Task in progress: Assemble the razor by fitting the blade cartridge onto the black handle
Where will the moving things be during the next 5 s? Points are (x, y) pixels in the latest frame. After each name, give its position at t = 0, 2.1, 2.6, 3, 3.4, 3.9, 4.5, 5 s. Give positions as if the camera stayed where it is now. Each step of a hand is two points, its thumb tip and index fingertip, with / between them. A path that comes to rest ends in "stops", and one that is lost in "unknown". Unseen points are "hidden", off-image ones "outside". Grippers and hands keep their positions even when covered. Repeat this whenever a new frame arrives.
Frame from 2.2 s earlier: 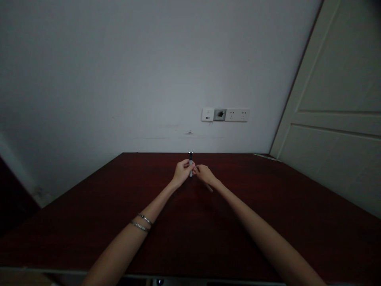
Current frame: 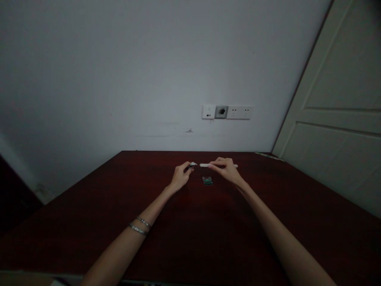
white toothbrush: (218, 166) (213, 160) (216, 162) (215, 164) (216, 162) (218, 169) (211, 170) (217, 170)
right hand: (208, 166)/(206, 166) (209, 158)/(207, 158) (211, 158)/(209, 158) (210, 160)/(209, 162) (211, 155)/(213, 167) (210, 166)/(218, 173) (206, 168)/(211, 175) (210, 166)/(216, 173)

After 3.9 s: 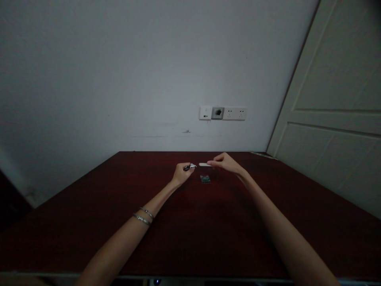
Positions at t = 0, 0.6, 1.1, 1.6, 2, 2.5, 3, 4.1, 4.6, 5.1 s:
black and silver razor handle: (187, 168) (187, 168) (186, 166) (191, 163) stops
white toothbrush: (214, 165) (208, 166) (214, 166) (209, 167) (206, 169) (203, 175) (204, 169) (210, 161) (210, 163) (214, 163)
left hand: (195, 167)/(191, 172) (193, 167)/(192, 173) (193, 164)/(188, 172) (194, 160)/(193, 167) stops
right hand: (207, 162)/(215, 170) (203, 164)/(208, 171) (207, 163)/(213, 169) (203, 158)/(202, 161) (201, 159)/(202, 167) (200, 162)/(201, 170) (199, 159)/(201, 167) (207, 154)/(206, 158) (205, 160)/(205, 165) (209, 160)/(208, 164)

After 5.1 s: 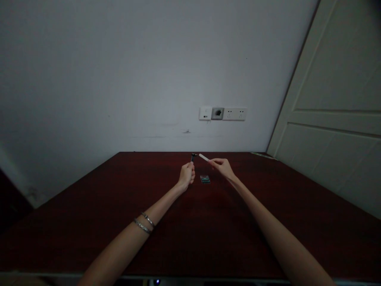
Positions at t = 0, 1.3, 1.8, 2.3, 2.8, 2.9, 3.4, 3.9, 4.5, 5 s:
black and silver razor handle: (191, 164) (194, 167) (193, 171) (190, 169) (191, 171) (191, 170) (192, 170) (193, 169) (196, 172) (196, 173)
white toothbrush: (214, 164) (220, 165) (215, 169) (209, 170) (214, 168) (215, 168) (214, 169) (203, 182) (205, 177) (206, 176)
left hand: (193, 161)/(193, 169) (195, 170)/(197, 169) (191, 174)/(196, 171) (188, 172)/(195, 169) (189, 172)/(195, 169) (190, 172)/(195, 168) (194, 168)/(195, 166) (196, 167)/(197, 166) (200, 170)/(200, 169) (199, 170)/(199, 170)
right hand: (209, 161)/(208, 165) (216, 164)/(217, 168) (211, 169)/(211, 171) (207, 169)/(207, 172) (208, 169)/(209, 170) (209, 168)/(210, 170) (208, 159)/(206, 160) (197, 167)/(194, 163) (200, 164)/(197, 158) (200, 165)/(200, 159)

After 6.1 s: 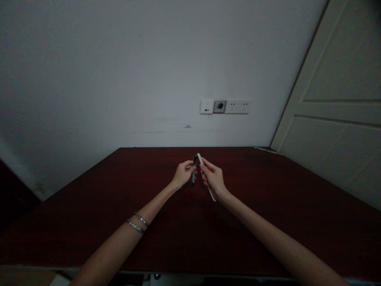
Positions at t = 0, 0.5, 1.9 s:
white toothbrush: (206, 176) (205, 179) (212, 162)

